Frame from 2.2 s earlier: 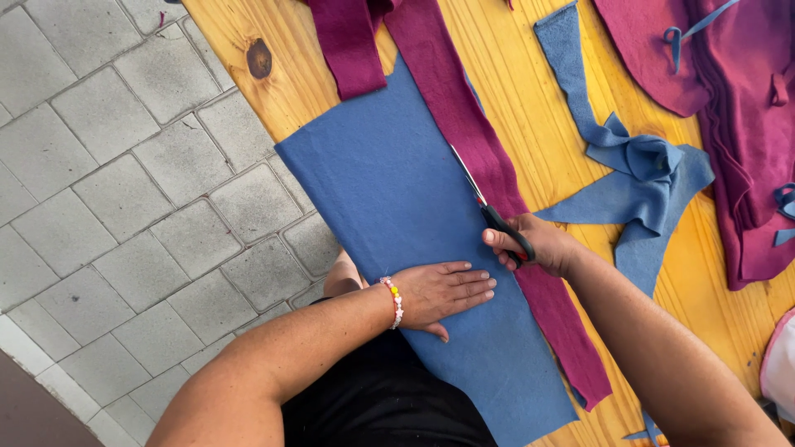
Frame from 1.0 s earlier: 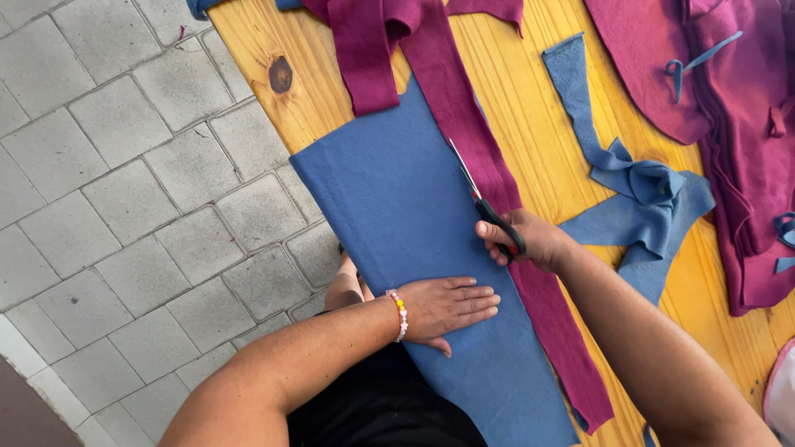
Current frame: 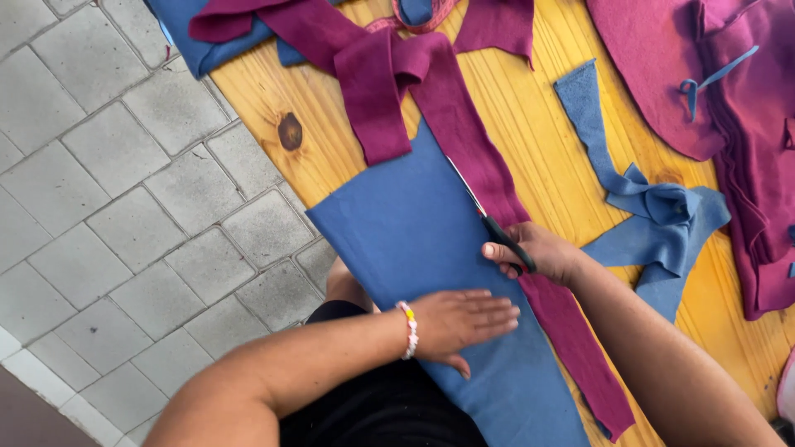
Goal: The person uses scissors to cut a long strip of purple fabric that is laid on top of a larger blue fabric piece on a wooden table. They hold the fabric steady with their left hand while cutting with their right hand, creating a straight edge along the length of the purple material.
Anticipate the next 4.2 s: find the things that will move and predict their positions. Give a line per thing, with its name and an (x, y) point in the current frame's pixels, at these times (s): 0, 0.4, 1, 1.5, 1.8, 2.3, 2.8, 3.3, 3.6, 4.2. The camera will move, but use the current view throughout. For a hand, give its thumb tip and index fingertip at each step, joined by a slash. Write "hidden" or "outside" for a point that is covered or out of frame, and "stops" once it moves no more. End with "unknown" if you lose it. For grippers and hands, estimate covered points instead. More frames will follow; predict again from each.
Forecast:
black-handled scissors: (484, 217) (481, 220) (474, 204) (467, 190) (464, 184) (459, 175) (453, 165) (447, 159) (444, 154) (535, 261)
left hand: (468, 379)/(513, 323) (411, 311)/(459, 249) (414, 306)/(458, 245) (416, 303)/(457, 245) (415, 302)/(458, 244) (415, 301)/(458, 243) (415, 301)/(458, 243) (415, 301)/(459, 244) (415, 302)/(459, 243) (395, 80)/(367, 29)
right hand: (478, 252)/(502, 266) (472, 259)/(496, 267) (465, 243)/(491, 251) (456, 227)/(482, 238) (453, 222)/(479, 232) (447, 210)/(473, 221) (443, 200)/(470, 211) (438, 195)/(463, 205) (436, 190)/(462, 201) (512, 282)/(518, 308)

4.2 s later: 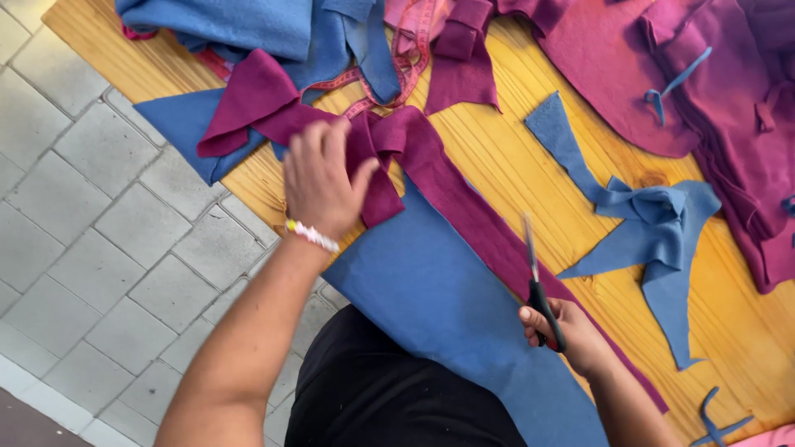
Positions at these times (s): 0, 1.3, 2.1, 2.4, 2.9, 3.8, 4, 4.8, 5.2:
black-handled scissors: (537, 286) (579, 337) (589, 345) (583, 330) (395, 244) (379, 212) (381, 208) (386, 202) (386, 197)
long purple fabric strip: (453, 199) (495, 238) (501, 242) (490, 236) stops
left hand: (378, 158)/(345, 123) (443, 315)/(445, 314) (412, 309)/(442, 265) (401, 320)/(437, 263) (380, 155)/(379, 154) (402, 162)/(400, 163) stops
right hand: (518, 310)/(529, 332) (547, 347)/(544, 354) (558, 336)/(572, 340) (548, 324)/(573, 334) (383, 260)/(363, 284) (353, 217)/(338, 244) (357, 211)/(342, 239) (361, 202)/(348, 233) (361, 195)/(349, 227)

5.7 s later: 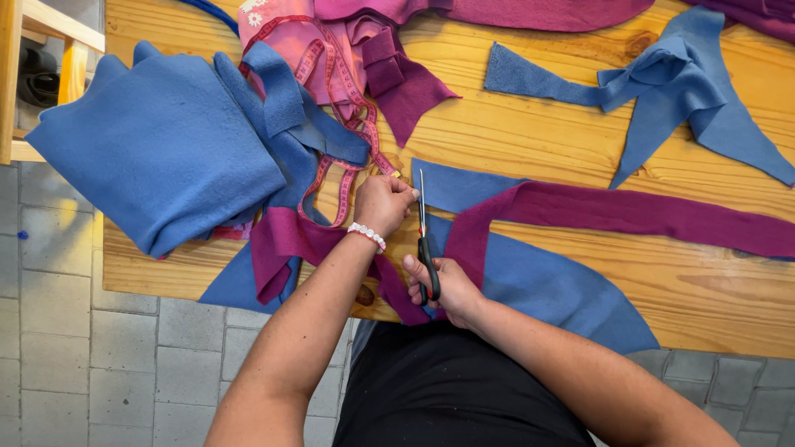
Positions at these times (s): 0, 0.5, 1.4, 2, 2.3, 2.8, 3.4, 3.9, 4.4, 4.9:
black-handled scissors: (422, 238) (423, 237) (424, 230) (423, 223) (423, 222) (422, 214) (423, 208) (422, 206) (677, 317) (649, 326)
large blue fabric piece: (538, 283) (538, 283) (538, 283) (538, 283) (538, 283) (538, 283) (538, 283) (538, 283) (524, 287) (502, 282)
small blue fabric sliver: (415, 176) (414, 176) (414, 177) (415, 177) (415, 176) (415, 177) (415, 177) (382, 165) (375, 135) (375, 135)
left hand: (416, 193)/(415, 198) (415, 194)/(415, 199) (416, 195)/(415, 200) (415, 197)/(415, 202) (416, 199)/(415, 203) (415, 198)/(414, 201) (414, 198)/(413, 201) (385, 178)/(381, 170) (483, 314)/(506, 292) (494, 303)/(523, 277)
right hand: (403, 253)/(411, 282) (403, 251)/(410, 281) (404, 243)/(412, 275) (405, 234)/(411, 266) (406, 234)/(413, 268) (405, 226)/(412, 261) (406, 217)/(412, 251) (405, 225)/(415, 253) (623, 306)/(667, 314) (637, 333)/(650, 334)

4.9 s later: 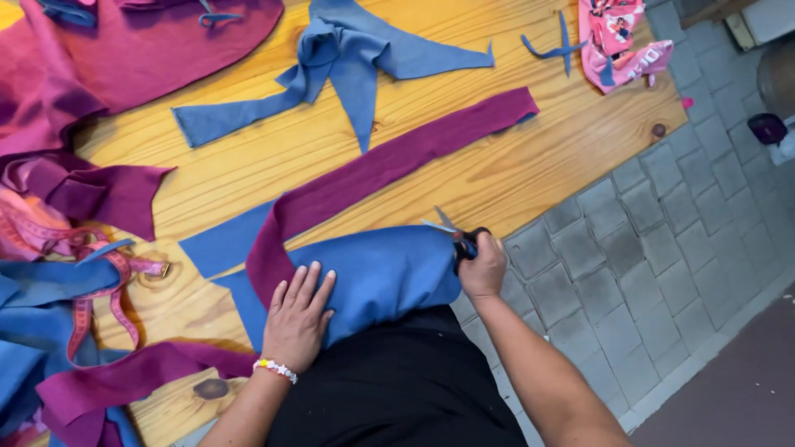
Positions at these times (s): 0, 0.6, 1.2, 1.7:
black-handled scissors: (461, 237) (485, 121) (566, 70) (564, 69)
long purple fabric strip: (304, 207) (304, 207) (304, 188) (275, 205)
large blue fabric piece: (360, 279) (392, 233) (404, 234) (404, 234)
left hand: (330, 310)/(332, 273) (305, 241)/(300, 241) (281, 224)/(241, 211) (211, 218)/(215, 220)
right hand: (464, 247)/(470, 242) (457, 142)/(462, 132) (560, 105)/(579, 100) (541, 109)/(543, 86)

